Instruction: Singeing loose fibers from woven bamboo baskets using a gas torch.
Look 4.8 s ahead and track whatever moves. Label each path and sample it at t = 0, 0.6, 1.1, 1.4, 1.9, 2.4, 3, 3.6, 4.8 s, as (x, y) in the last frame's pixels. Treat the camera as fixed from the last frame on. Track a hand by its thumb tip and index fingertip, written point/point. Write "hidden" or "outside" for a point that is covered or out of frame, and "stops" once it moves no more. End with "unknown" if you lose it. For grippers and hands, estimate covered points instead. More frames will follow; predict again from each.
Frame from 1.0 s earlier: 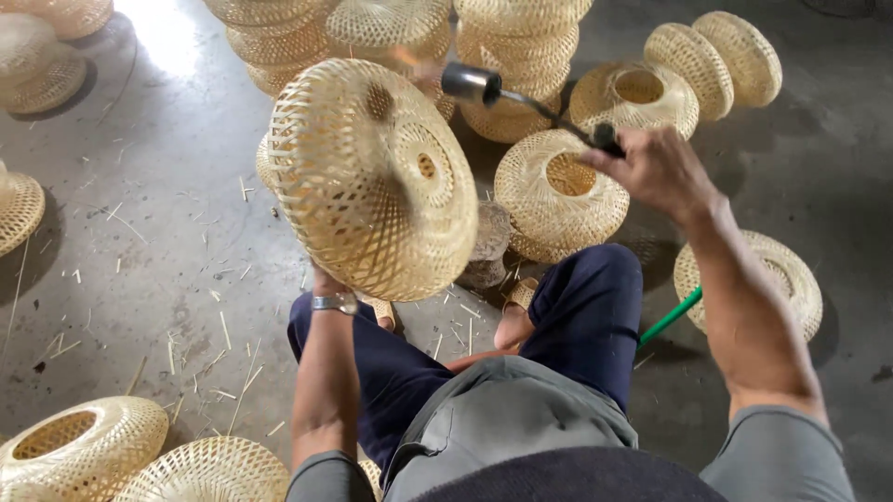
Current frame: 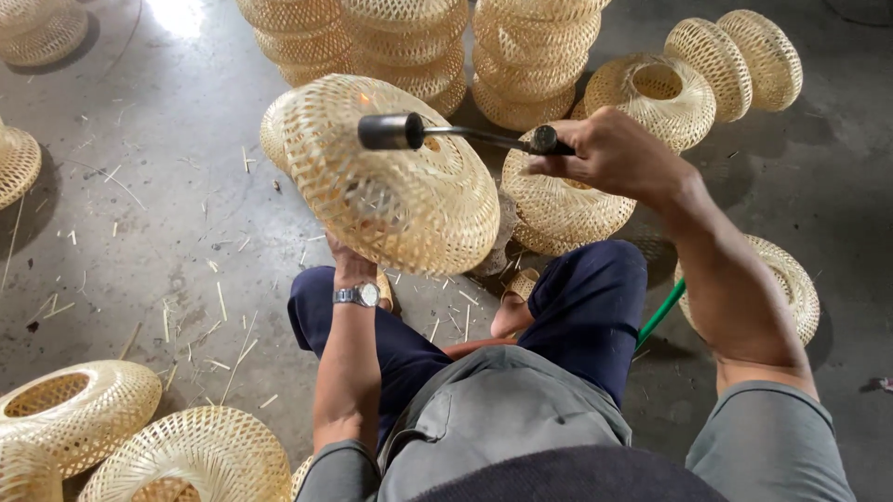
round woven bamboo basket: (391, 174) (347, 160) (354, 168) (343, 165) (339, 185) (319, 145) (287, 148) (285, 148) (369, 145)
gas torch with green hose: (467, 134) (521, 163) (507, 87) (502, 108) (545, 20) (537, 139) (521, 125) (521, 123) (539, 94)
left hand: (334, 204)/(350, 191) (296, 196)/(316, 175) (305, 221)/(327, 202) (310, 216)/(330, 197) (323, 208)/(340, 190) (323, 216)/(328, 197) (322, 192)/(307, 175) (331, 184)/(301, 165) (317, 141)/(328, 159)
right hand: (535, 173)/(555, 164) (577, 199)/(592, 195) (560, 125)/(577, 124) (557, 142)/(568, 130) (605, 52)/(629, 42) (598, 169)/(626, 176) (575, 161)/(597, 167) (583, 151)/(601, 159) (628, 115)/(638, 124)

